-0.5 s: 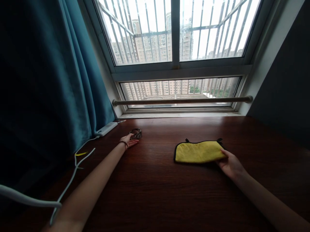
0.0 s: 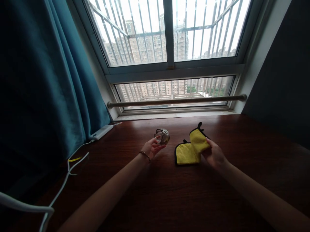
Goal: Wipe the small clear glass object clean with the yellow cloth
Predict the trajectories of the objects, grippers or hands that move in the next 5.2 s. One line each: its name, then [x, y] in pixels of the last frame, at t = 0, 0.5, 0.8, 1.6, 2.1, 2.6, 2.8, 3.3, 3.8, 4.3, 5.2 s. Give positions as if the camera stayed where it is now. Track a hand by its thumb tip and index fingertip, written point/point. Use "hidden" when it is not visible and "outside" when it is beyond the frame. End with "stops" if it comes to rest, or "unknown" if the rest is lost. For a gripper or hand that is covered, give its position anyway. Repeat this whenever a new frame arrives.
yellow cloth with black trim: [194, 149] [192, 148] [187, 147] [187, 158] [188, 163] [189, 167] [190, 170] stops
small clear glass ashtray: [162, 137] [182, 145] [181, 146] [183, 147] [183, 149] [185, 153] stops
left hand: [158, 143]/[160, 137] [185, 151]/[181, 147] [187, 155]/[182, 149] [186, 155]/[181, 143] [188, 163]/[181, 142] [188, 168]/[185, 143] [189, 170]/[185, 144] [189, 169]/[184, 144] [189, 170]/[185, 144] [191, 171]/[184, 143] [188, 163]/[184, 142]
right hand: [205, 140]/[201, 137] [201, 145]/[194, 144] [192, 149]/[189, 144] [190, 151]/[188, 150] [190, 152]/[194, 159] [190, 154]/[190, 155] [191, 152]/[192, 160] [190, 154]/[191, 158] [190, 152]/[191, 158] [190, 151]/[194, 161] [190, 152]/[195, 162]

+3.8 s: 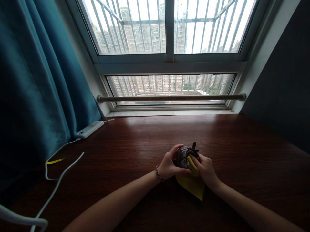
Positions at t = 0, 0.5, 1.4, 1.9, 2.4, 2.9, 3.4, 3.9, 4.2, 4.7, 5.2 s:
yellow cloth with black trim: [192, 178] [193, 179] [191, 178] [191, 178] [192, 179] [193, 181] [192, 180] [191, 182] [194, 184] [194, 185] [192, 183]
left hand: [189, 176]/[184, 146] [191, 177]/[184, 144] [187, 168]/[183, 144] [189, 174]/[183, 146] [184, 162]/[186, 154] [192, 177]/[183, 143] [185, 164]/[180, 142] [188, 171]/[184, 147] [192, 182]/[186, 147] [189, 177]/[185, 145] [185, 163]/[185, 148]
right hand: [189, 155]/[190, 160] [190, 154]/[193, 164] [190, 155]/[194, 165] [189, 156]/[190, 161] [189, 157]/[193, 167] [191, 154]/[194, 165] [193, 154]/[195, 167] [188, 158]/[188, 156] [190, 156]/[190, 159] [191, 155]/[193, 166] [188, 157]/[189, 159]

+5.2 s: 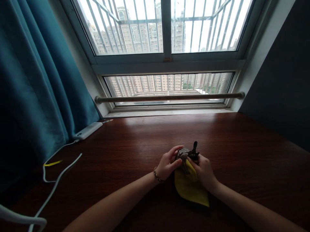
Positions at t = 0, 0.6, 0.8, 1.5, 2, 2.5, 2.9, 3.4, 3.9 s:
small clear glass ashtray: [183, 159] [183, 158] [182, 157] [182, 158] [182, 159] [182, 161] [184, 159] [182, 161] [178, 150]
left hand: [183, 162]/[183, 148] [190, 177]/[182, 144] [188, 173]/[183, 149] [190, 177]/[181, 144] [187, 173]/[184, 152] [186, 168]/[183, 147] [189, 178]/[184, 147] [184, 168]/[183, 151] [183, 161]/[173, 142]
right hand: [187, 156]/[188, 158] [187, 154]/[188, 161] [187, 155]/[189, 164] [186, 155]/[192, 167] [186, 159]/[186, 160] [188, 156]/[189, 166] [187, 156]/[189, 164] [190, 156]/[190, 166] [188, 157]/[186, 155]

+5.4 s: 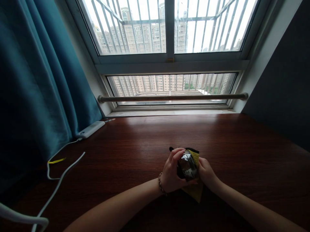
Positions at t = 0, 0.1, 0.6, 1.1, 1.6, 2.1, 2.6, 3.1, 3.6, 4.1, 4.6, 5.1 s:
yellow cloth with black trim: [195, 181] [195, 181] [196, 167] [194, 160] [188, 151] [186, 154] [186, 150] [190, 165] [189, 160] [195, 166] [198, 162] [189, 165]
small clear glass ashtray: [187, 165] [187, 164] [174, 149] [183, 156] [183, 163] [183, 162] [183, 163] [183, 162] [186, 165] [179, 153] [175, 149] [170, 145]
left hand: [197, 186]/[185, 152] [197, 186]/[184, 151] [184, 156]/[169, 141] [191, 169]/[178, 145] [194, 177]/[185, 151] [194, 175]/[185, 153] [193, 174]/[183, 152] [192, 174]/[183, 150] [194, 175]/[184, 151] [188, 162]/[175, 145] [172, 145]/[171, 144] [164, 141]/[167, 142]
right hand: [191, 158]/[190, 166] [191, 158]/[190, 165] [206, 151]/[203, 153] [198, 154]/[203, 145] [187, 174]/[179, 161] [188, 167]/[190, 166] [184, 183]/[182, 161] [194, 162]/[186, 158] [187, 180]/[185, 163] [201, 152]/[201, 145] [208, 145]/[208, 143] [193, 185]/[179, 169]

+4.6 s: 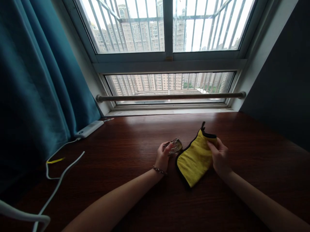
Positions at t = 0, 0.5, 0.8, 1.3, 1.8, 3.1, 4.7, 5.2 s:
yellow cloth with black trim: [196, 159] [187, 163] [196, 157] [186, 164] [187, 163] [194, 163] [287, 167] [287, 167]
small clear glass ashtray: [174, 147] [169, 144] [168, 143] [169, 144] [169, 143] [174, 148] [182, 155] [182, 155]
left hand: [171, 143]/[170, 143] [163, 139]/[166, 141] [162, 139]/[166, 140] [163, 139]/[166, 141] [163, 139]/[166, 141] [177, 147]/[169, 143] [190, 170]/[178, 145] [191, 170]/[179, 145]
right hand: [206, 143]/[206, 141] [192, 182]/[178, 167] [209, 141]/[206, 141] [190, 166]/[185, 164] [189, 174]/[188, 168] [179, 174]/[181, 155] unknown

